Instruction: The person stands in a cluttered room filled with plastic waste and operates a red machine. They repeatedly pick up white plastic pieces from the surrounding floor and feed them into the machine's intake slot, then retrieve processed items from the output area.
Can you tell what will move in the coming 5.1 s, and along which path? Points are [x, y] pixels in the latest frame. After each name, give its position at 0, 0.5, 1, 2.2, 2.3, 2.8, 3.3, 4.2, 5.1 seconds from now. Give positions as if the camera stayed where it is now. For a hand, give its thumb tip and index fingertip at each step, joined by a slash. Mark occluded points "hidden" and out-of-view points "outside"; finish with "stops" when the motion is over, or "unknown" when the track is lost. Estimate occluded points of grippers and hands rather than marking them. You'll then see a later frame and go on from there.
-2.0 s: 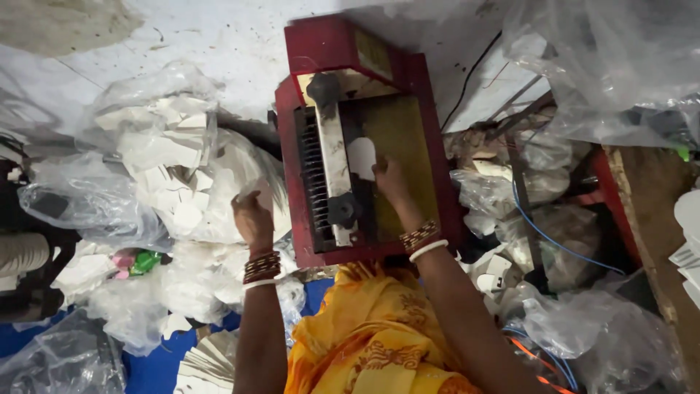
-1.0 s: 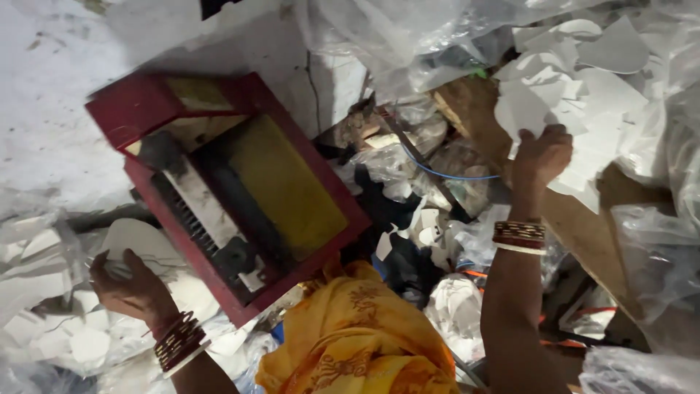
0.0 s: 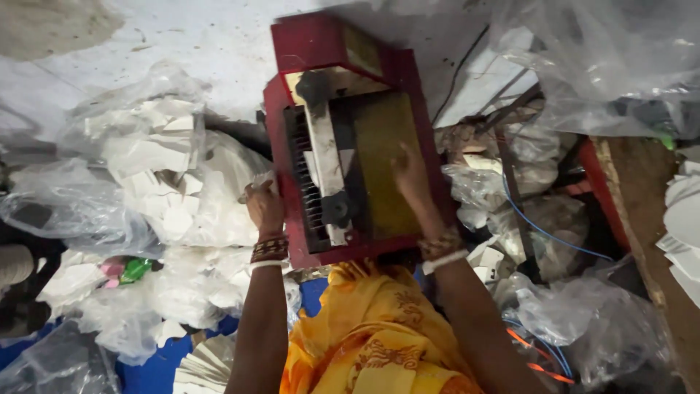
stack of white cutouts: [260, 184] [274, 169] [249, 164] [273, 166] [274, 161] [260, 148] [230, 190] [281, 166] [219, 190]
white rounded cutout: [326, 166] [290, 173] hidden hidden hidden hidden hidden hidden hidden
white rounded cutout: hidden hidden outside [292, 164] [292, 165] hidden hidden hidden hidden
white rounded cutout: hidden hidden hidden hidden hidden outside [553, 157] [293, 166] hidden
left hand: [266, 189]/[268, 181] [278, 165]/[265, 164] [239, 178]/[195, 155] [286, 165]/[271, 163] [283, 159]/[269, 161] [258, 156]/[214, 130] [228, 202]/[200, 182] [295, 164]/[273, 157] [213, 198]/[214, 190]
right hand: [394, 162]/[402, 146] [659, 239]/[676, 230] outside [500, 188]/[509, 174] [555, 204]/[564, 197] [687, 229]/outside [588, 165]/[602, 167] [576, 189]/[582, 183] outside

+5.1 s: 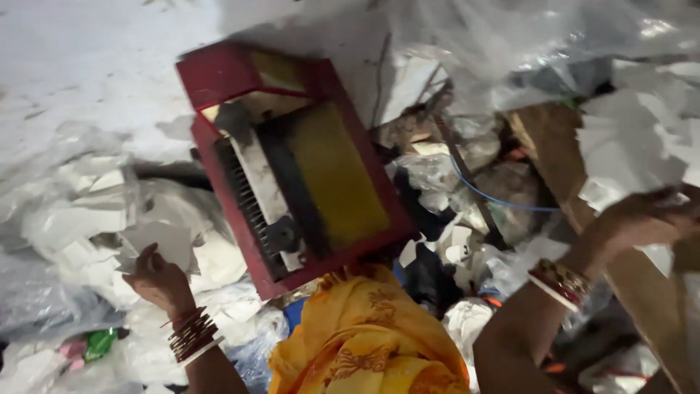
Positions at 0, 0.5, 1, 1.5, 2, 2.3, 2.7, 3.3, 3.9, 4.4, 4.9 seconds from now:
stack of white cutouts: [160, 245] [190, 235] [220, 202] [203, 183] [150, 239] [169, 238] [203, 213] [196, 181] [165, 233] [181, 238] [209, 206]
white rounded cutout: [629, 166] [337, 160] [241, 191] hidden hidden hidden hidden hidden hidden hidden hidden
white rounded cutout: hidden hidden hidden [638, 150] [505, 146] [325, 170] [258, 196] [209, 179] hidden hidden hidden
white rounded cutout: hidden hidden hidden hidden hidden hidden hidden [612, 144] [622, 139] [400, 127] [269, 174]
left hand: [155, 255]/[154, 246] [194, 243]/[197, 230] [244, 195]/[219, 192] [209, 189]/[200, 185] [151, 250]/[144, 235] [173, 249]/[175, 236] [226, 215]/[218, 210] [207, 188]/[196, 183] [163, 250]/[147, 237] [178, 243]/[178, 233] [229, 211]/[222, 208]
right hand: [669, 186]/[677, 184] [355, 159]/[354, 155] [403, 156]/[409, 142] [622, 173]/outside [543, 150]/[548, 142] [333, 156]/[333, 149] [314, 159]/[313, 148] [604, 174]/[648, 175] [615, 158]/[652, 166] [452, 139]/[457, 126] [327, 158]/[327, 140]

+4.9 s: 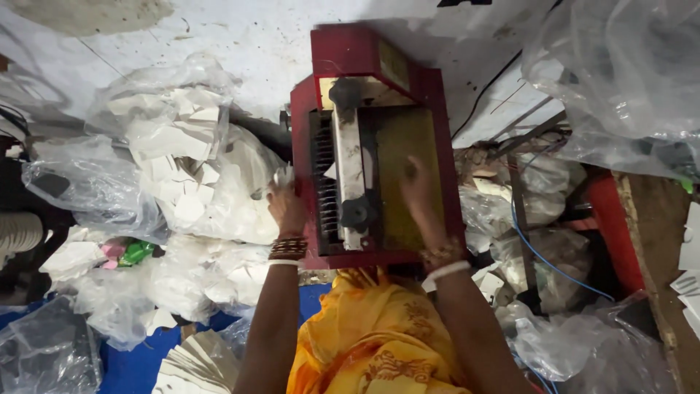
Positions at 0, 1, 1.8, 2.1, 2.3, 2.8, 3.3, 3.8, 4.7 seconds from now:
stack of white cutouts: [282, 180] [276, 159] [256, 196] [280, 177] [289, 169] [292, 149] [245, 195] [266, 184] [292, 141]
white rounded cutout: [346, 170] [286, 159] hidden hidden hidden hidden hidden hidden hidden
white rounded cutout: hidden outside [386, 170] [344, 172] [318, 167] [305, 153] hidden hidden hidden
white rounded cutout: hidden hidden hidden hidden hidden outside outside [383, 157] [307, 143]
left hand: [298, 191]/[292, 185] [271, 170]/[260, 166] [258, 202]/[268, 195] [293, 188]/[291, 186] [307, 174]/[299, 175] [300, 155]/[289, 149] [239, 199]/[228, 185] [270, 194]/[276, 183] [303, 143]/[294, 142]
right hand: [404, 175]/[411, 158] outside [405, 169]/[410, 155] [401, 170]/[407, 151] [493, 183]/[499, 173] outside outside [395, 169]/[400, 164] outside

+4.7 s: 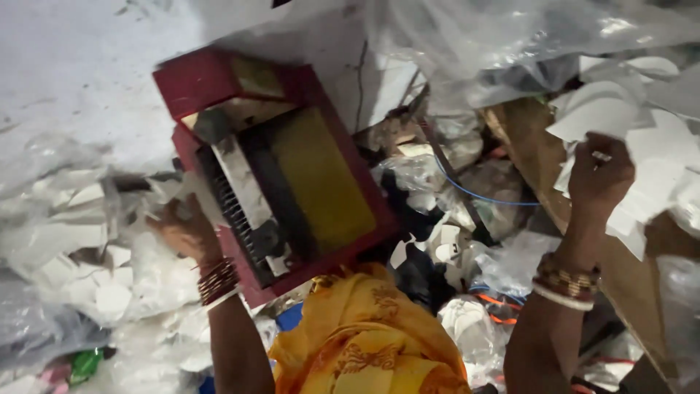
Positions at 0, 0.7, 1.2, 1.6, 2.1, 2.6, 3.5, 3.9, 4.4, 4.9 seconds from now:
stack of white cutouts: [180, 199] [168, 240] [162, 236] [173, 217] [188, 202] [165, 205] [196, 235] [190, 241] [204, 219] [208, 208]
white rounded cutout: hidden [595, 91] [420, 132] [286, 163] [229, 191] hidden hidden hidden hidden hidden
white rounded cutout: hidden hidden hidden hidden hidden hidden hidden hidden [303, 165] [246, 194]
left hand: [192, 197]/[184, 199] [155, 253]/[150, 243] [164, 243]/[166, 233] [192, 220]/[195, 207] [225, 195]/[206, 198] [174, 214]/[135, 205] [187, 237]/[193, 234] [194, 242]/[201, 237] [225, 221]/[226, 215] [234, 204]/[221, 200]
right hand: [577, 150]/[587, 141] [598, 120]/[630, 98] [461, 110]/[468, 90] [295, 156]/[298, 142] [370, 161]/[371, 143] [602, 114]/[614, 105] unknown

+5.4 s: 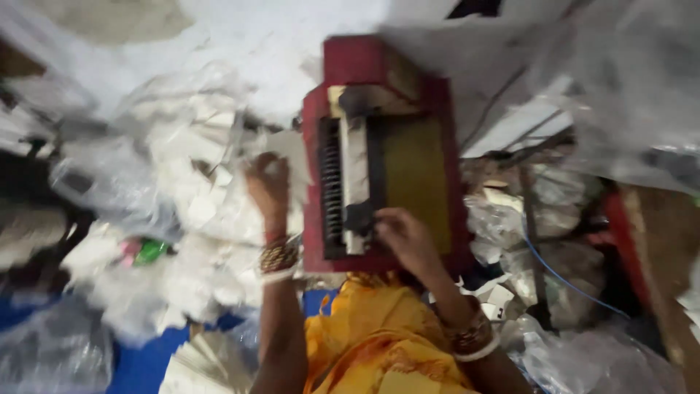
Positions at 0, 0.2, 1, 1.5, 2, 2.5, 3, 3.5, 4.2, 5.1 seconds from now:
stack of white cutouts: [276, 159] [304, 161] outside outside stops
white rounded cutout: hidden hidden hidden hidden [697, 307] [534, 187] [430, 167] [386, 169] [296, 173] [246, 229]
left hand: [283, 161]/[277, 159] [315, 192]/[280, 163] [419, 269]/[419, 236] [432, 263]/[438, 245] [432, 274]/[444, 256] [404, 256]/[413, 240] [328, 243]/[333, 229] [321, 204]/[316, 189] [279, 183]/[262, 174] [235, 244]/[208, 224]
right hand: [383, 225]/[380, 214] [385, 201]/[361, 194] outside [652, 306]/[696, 282] [682, 318]/[696, 311] [566, 201]/[566, 193] [448, 172]/[448, 166] [403, 180]/[406, 172] outside [445, 226]/[448, 226]

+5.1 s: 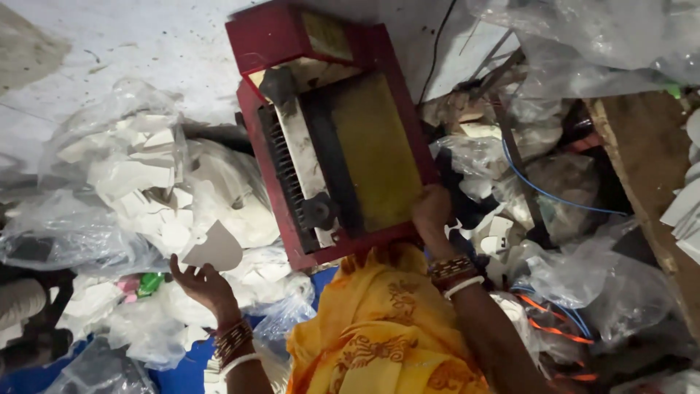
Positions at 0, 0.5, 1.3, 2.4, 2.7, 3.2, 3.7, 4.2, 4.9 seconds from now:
yellow machine lid: [374, 151] [339, 129] [376, 159] stops
white rounded cutout: [214, 247] [216, 230] [216, 226] [224, 237] [235, 221] [253, 179] [246, 164] [211, 203] [250, 183]
white rounded cutout: hidden hidden hidden outside [522, 139] [332, 153] [265, 173] [218, 199] [253, 182]
white rounded cutout: hidden hidden hidden hidden hidden hidden outside outside [336, 148]
left hand: [207, 266]/[173, 253] [205, 246]/[176, 229] [202, 242]/[190, 222] [210, 247]/[205, 232] [228, 231]/[218, 217] [271, 179]/[263, 172] [255, 166]/[241, 161] [196, 214]/[188, 197] [248, 187]/[247, 175]
right hand: [417, 194]/[421, 192] [348, 215]/[352, 202] [638, 180]/[664, 177] outside [558, 148]/[584, 141] [353, 147]/[354, 136] [615, 165]/[620, 165] outside [352, 143]/[353, 130]

